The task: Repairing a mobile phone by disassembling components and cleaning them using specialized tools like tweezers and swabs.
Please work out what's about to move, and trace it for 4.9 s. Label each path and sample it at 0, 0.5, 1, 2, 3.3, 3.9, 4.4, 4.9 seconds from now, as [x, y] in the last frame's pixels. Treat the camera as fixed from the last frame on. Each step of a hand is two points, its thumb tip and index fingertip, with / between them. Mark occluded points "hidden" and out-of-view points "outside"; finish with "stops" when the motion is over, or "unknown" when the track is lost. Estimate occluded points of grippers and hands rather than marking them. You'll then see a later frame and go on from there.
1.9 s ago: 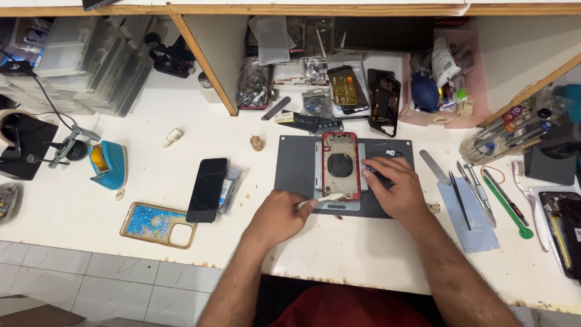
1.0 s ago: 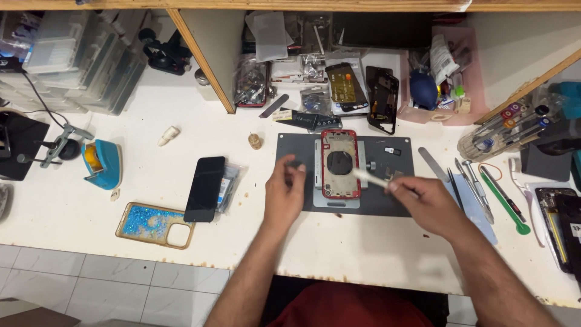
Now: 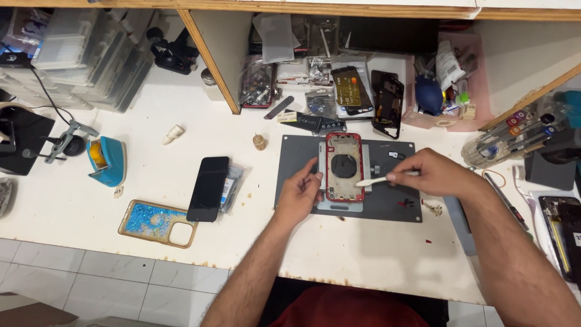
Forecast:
white cleaning brush: [386, 179] [385, 161] [385, 148] [384, 142] [383, 149] [375, 138] [369, 136] [366, 135]
right hand: [393, 179]/[387, 180] [392, 164]/[387, 167] [392, 155]/[386, 156] [386, 142]/[382, 143] [387, 152]/[384, 152] [377, 139]/[377, 140] [372, 137]/[373, 140] [371, 136]/[370, 139]

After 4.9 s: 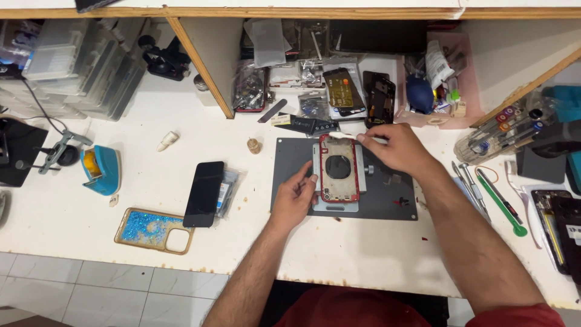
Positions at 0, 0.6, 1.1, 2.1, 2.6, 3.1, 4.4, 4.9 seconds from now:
white cleaning brush: [360, 137] [474, 186] [462, 186] stops
black tweezers: hidden [457, 201] [455, 196] [373, 146] [371, 143] [374, 145] [368, 138] [369, 137]
right hand: [364, 137]/[364, 140] [473, 193]/[471, 189] [457, 204]/[461, 212] [378, 149]/[373, 142] [372, 152]/[369, 144] [376, 156]/[374, 147] [368, 144]/[363, 136] [370, 142]/[362, 133]

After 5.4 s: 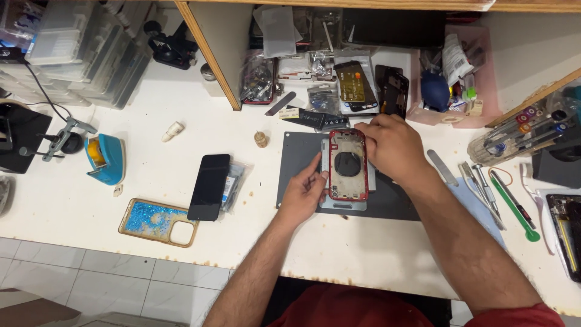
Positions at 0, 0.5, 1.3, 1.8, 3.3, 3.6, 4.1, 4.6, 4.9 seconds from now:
black tweezers: [371, 133] [358, 147] [359, 165] [355, 191] [384, 196] [393, 196] [392, 194] stops
right hand: [369, 136]/[358, 128] [366, 151]/[353, 145] [361, 176]/[353, 165] [364, 206]/[351, 187] [392, 204]/[373, 198] [403, 203]/[385, 198] [407, 197]/[383, 197] [412, 191]/[389, 194] [409, 193]/[386, 195]

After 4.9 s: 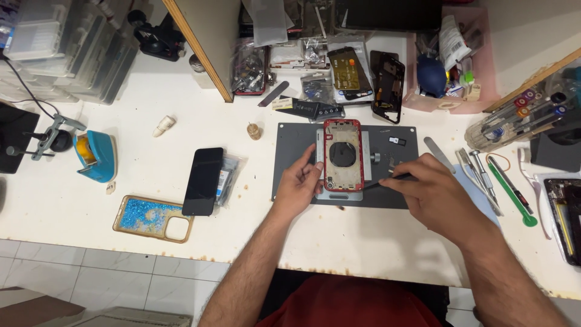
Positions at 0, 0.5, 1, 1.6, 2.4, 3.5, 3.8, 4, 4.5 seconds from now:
black tweezers: [389, 181] [413, 167] [474, 162] [457, 169] stops
left hand: [319, 167]/[313, 144] [319, 165]/[313, 144] [320, 165]/[315, 147] [321, 168]/[318, 155] [322, 167]/[318, 154] [324, 167]/[318, 154] [324, 167]/[319, 154] [324, 168]/[319, 155] [317, 180]/[322, 193]
right hand: [405, 182]/[381, 185] [420, 174]/[405, 164] [479, 172]/[474, 163] [405, 154]/[405, 155] [378, 157]/[375, 153] [379, 150]/[375, 156] [377, 158]/[375, 152] [376, 159]/[374, 151] [380, 152]/[378, 143]

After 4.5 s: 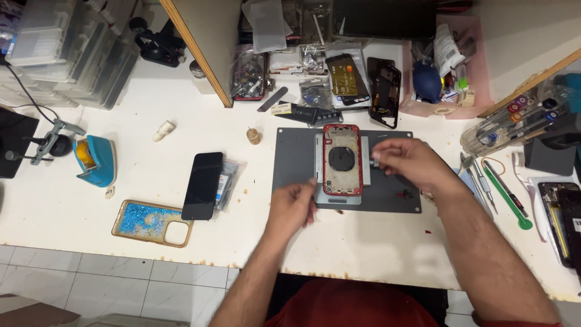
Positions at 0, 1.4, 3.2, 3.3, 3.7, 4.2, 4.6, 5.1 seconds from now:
white cleaning brush: [463, 170] [463, 170] [463, 170] [463, 170] [463, 170] [465, 185] [488, 189] [512, 185]
black tweezers: [450, 173] [450, 173] [450, 173] [450, 173] [450, 173] [449, 174] [456, 174] [472, 174]
left hand: [314, 184]/[319, 196] [346, 196]/[313, 165] [350, 187]/[347, 163] [349, 185]/[347, 162] [342, 186]/[349, 161] [352, 187]/[339, 157] [359, 189]/[348, 163] [359, 191]/[350, 168]
right hand: [376, 156]/[374, 148] [383, 122]/[382, 118] unknown

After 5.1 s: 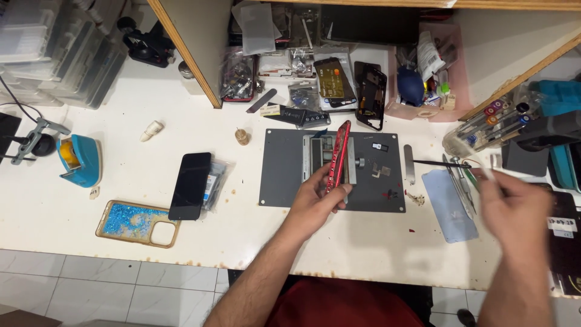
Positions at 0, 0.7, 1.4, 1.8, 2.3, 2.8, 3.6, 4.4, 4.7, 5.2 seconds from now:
red phone housing frame: [339, 161] [346, 175] [352, 176] [372, 179] [358, 167] [350, 160] [349, 157] stops
white cleaning brush: [491, 178] [370, 188] [402, 146] [404, 140] [426, 159] [443, 185] [413, 167] [404, 152] [406, 158] [405, 161]
left hand: [348, 187]/[340, 165] [355, 210]/[341, 179] [361, 212]/[349, 173] [379, 227]/[364, 163] [366, 198]/[364, 136] [352, 187]/[358, 131] [352, 185]/[360, 131] stops
right hand: [480, 181]/[479, 168] [387, 181]/[381, 175] [413, 151]/[404, 146] [378, 192]/[375, 146] [378, 192]/[387, 133] [413, 170]/[398, 157] [399, 157]/[393, 149] [395, 151]/[392, 143] [397, 155]/[395, 148] [397, 158]/[394, 150]

